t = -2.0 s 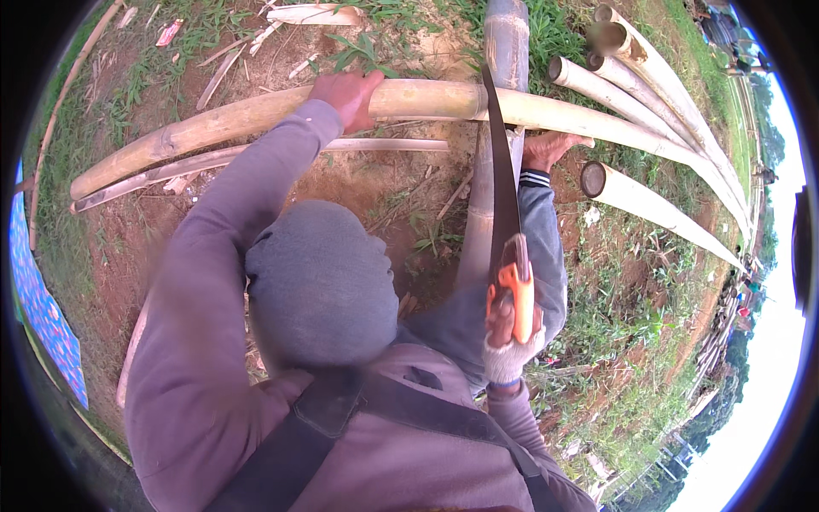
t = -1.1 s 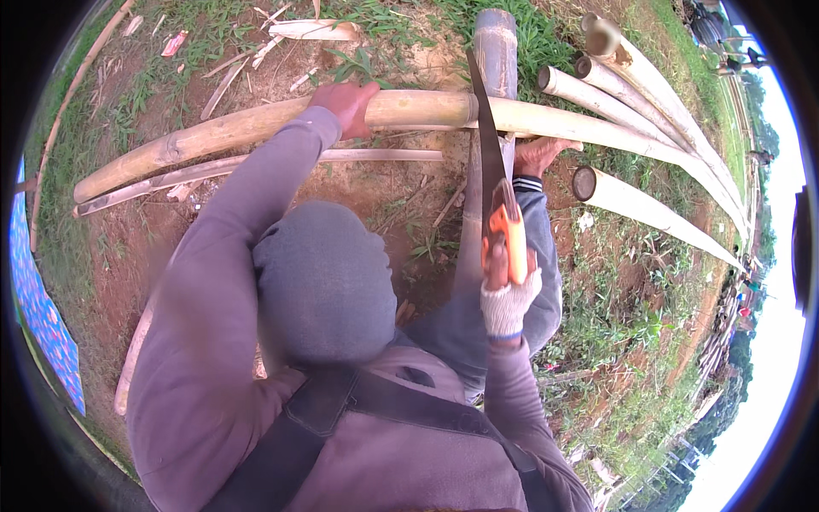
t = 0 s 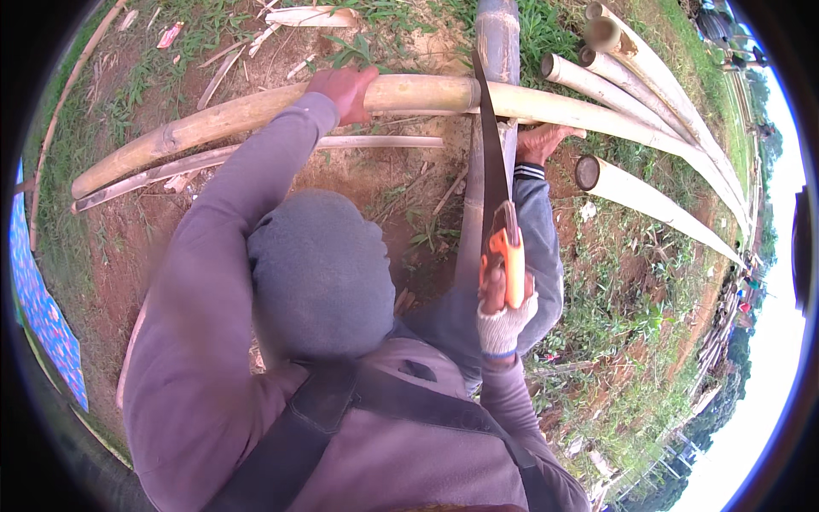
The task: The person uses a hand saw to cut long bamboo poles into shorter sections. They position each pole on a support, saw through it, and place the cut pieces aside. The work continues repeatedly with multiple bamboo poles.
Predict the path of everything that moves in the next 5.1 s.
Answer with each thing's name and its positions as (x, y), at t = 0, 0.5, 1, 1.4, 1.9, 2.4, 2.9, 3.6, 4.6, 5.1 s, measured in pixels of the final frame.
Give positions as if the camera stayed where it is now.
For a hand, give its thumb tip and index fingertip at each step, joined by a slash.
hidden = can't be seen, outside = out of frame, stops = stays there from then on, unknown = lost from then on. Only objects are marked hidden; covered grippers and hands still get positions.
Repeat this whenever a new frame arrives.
hand saw with orange handle: (499, 195) (495, 117) (499, 114) (508, 115) (503, 97) (505, 104) (506, 114) (503, 155) (501, 123) (499, 109)
right hand: (495, 271)/(503, 270) (496, 166)/(508, 157) (507, 156)/(515, 155) (516, 153)/(530, 158) (511, 110)/(530, 114) (518, 118)/(530, 123) (517, 148)/(522, 148) (508, 211)/(518, 205) (517, 176)/(518, 172) (502, 156)/(510, 158)

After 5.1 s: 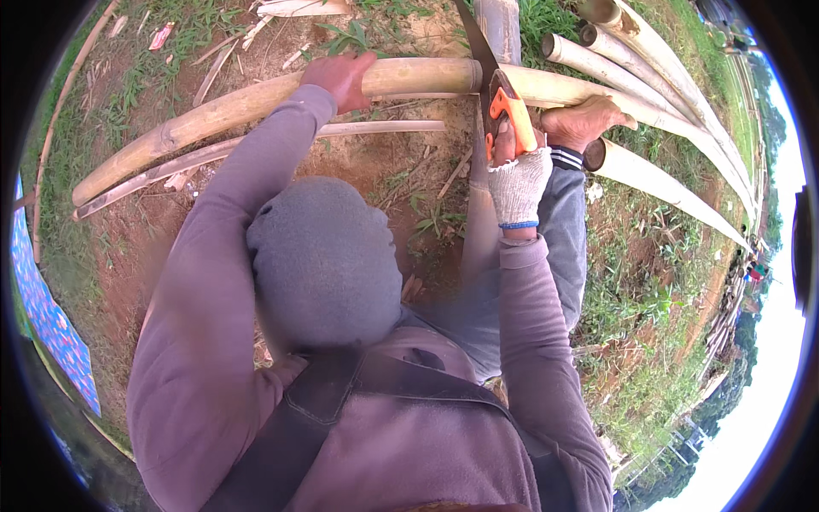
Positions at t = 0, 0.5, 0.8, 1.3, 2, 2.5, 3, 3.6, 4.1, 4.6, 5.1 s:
hand saw with orange handle: (496, 87) (497, 92) (505, 182) (501, 166) (515, 172) (502, 176) (497, 175) (507, 183) (509, 217) stops
long yellowish bamboo pole: (422, 76) (425, 77) (424, 79) (423, 78) (448, 77) (439, 75) (435, 71) (438, 78) (461, 97) stops
left hand: (364, 107)/(370, 70) (368, 104)/(370, 69) (362, 104)/(366, 68) (363, 106)/(368, 69) (323, 108)/(327, 70) (317, 110)/(321, 71) (316, 107)/(318, 61) (315, 119)/(307, 71) (383, 40)/(395, 2) (398, 43)/(395, 5) (397, 61)/(395, 29)
right hand: (503, 134)/(511, 136) (507, 133)/(513, 135) (514, 261)/(521, 254) (506, 247)/(512, 246) (483, 231)/(491, 229) (473, 232)/(481, 229) (469, 223)/(476, 216) (489, 227)/(507, 220) (561, 201)/(566, 201) (540, 212)/(547, 217) (534, 211)/(544, 206)

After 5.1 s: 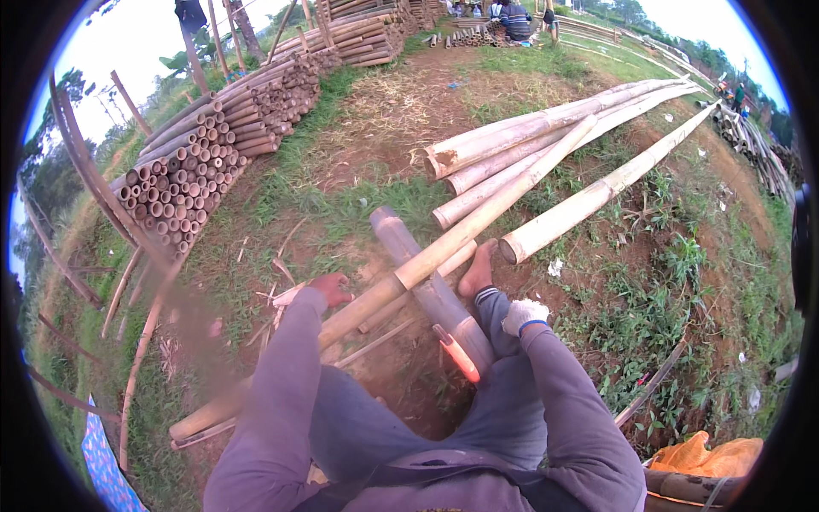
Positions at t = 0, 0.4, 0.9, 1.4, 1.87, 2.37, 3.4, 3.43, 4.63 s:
left hand: (353, 301)/(344, 284) (334, 311)/(326, 291) (334, 310)/(326, 293) (336, 314)/(328, 297) (334, 314)/(328, 297) (331, 313)/(324, 294) (319, 317)/(313, 296) (319, 316)/(314, 295) (332, 314)/(325, 294)

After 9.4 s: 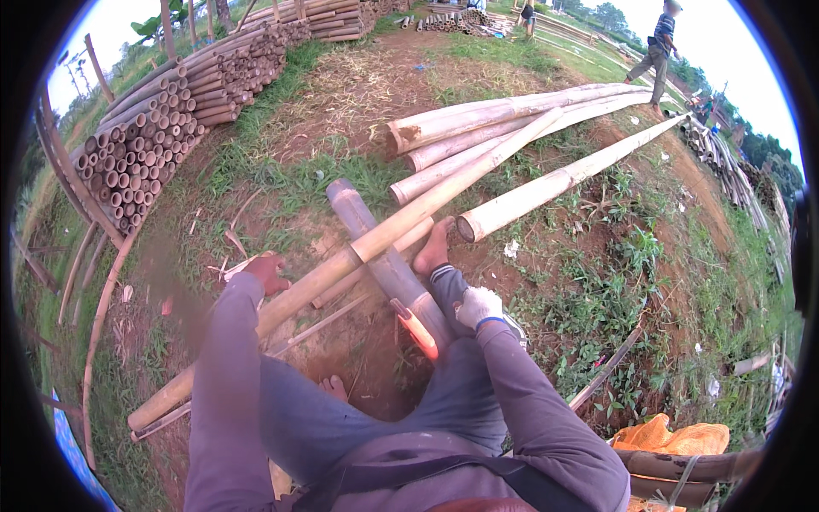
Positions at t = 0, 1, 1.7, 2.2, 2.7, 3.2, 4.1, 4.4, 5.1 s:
hand saw with orange handle: (397, 308) (396, 308) (397, 303) (387, 300) (387, 289) (392, 279) (378, 257) (372, 251) (368, 245)
left hand: (288, 288)/(280, 267) (264, 345)/(248, 306) (257, 336)/(253, 305) (256, 330)/(251, 301) (257, 329)/(252, 303) (244, 331)/(239, 302) (245, 333)/(242, 301) (307, 301)/(300, 260) (311, 293)/(306, 270)
right hand: (457, 305)/(469, 300) (410, 321)/(419, 310) (408, 345)/(416, 335) (393, 333)/(402, 328) (397, 327)/(407, 319) (416, 304)/(423, 298) (389, 259)/(398, 261) (383, 258)/(389, 258) (380, 254)/(389, 259)

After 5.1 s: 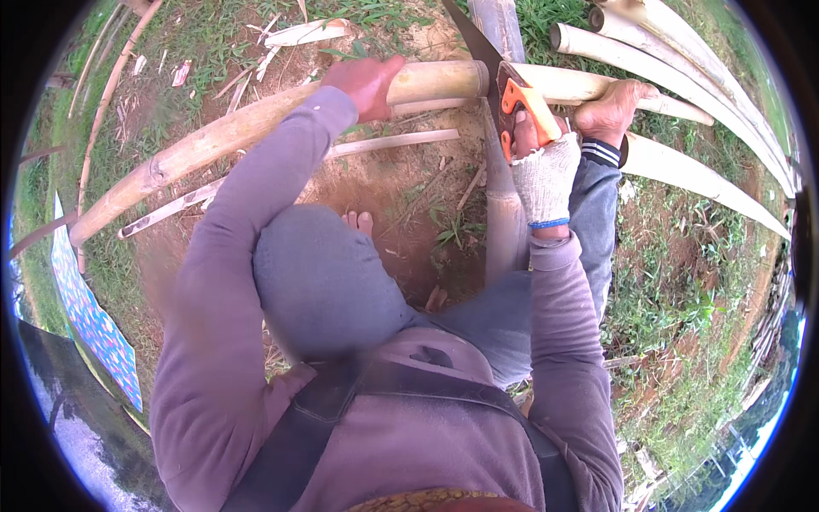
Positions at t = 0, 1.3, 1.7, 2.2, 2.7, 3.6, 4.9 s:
hand saw with orange handle: (502, 84) (519, 197) (508, 108) (505, 96) (503, 89) (509, 133) (511, 156)
right hand: (521, 121)/(525, 132) (529, 267)/(534, 259) (516, 170)/(523, 168) (505, 150)/(513, 147) (505, 138)/(515, 138) (529, 197)/(530, 193) (525, 221)/(532, 215)

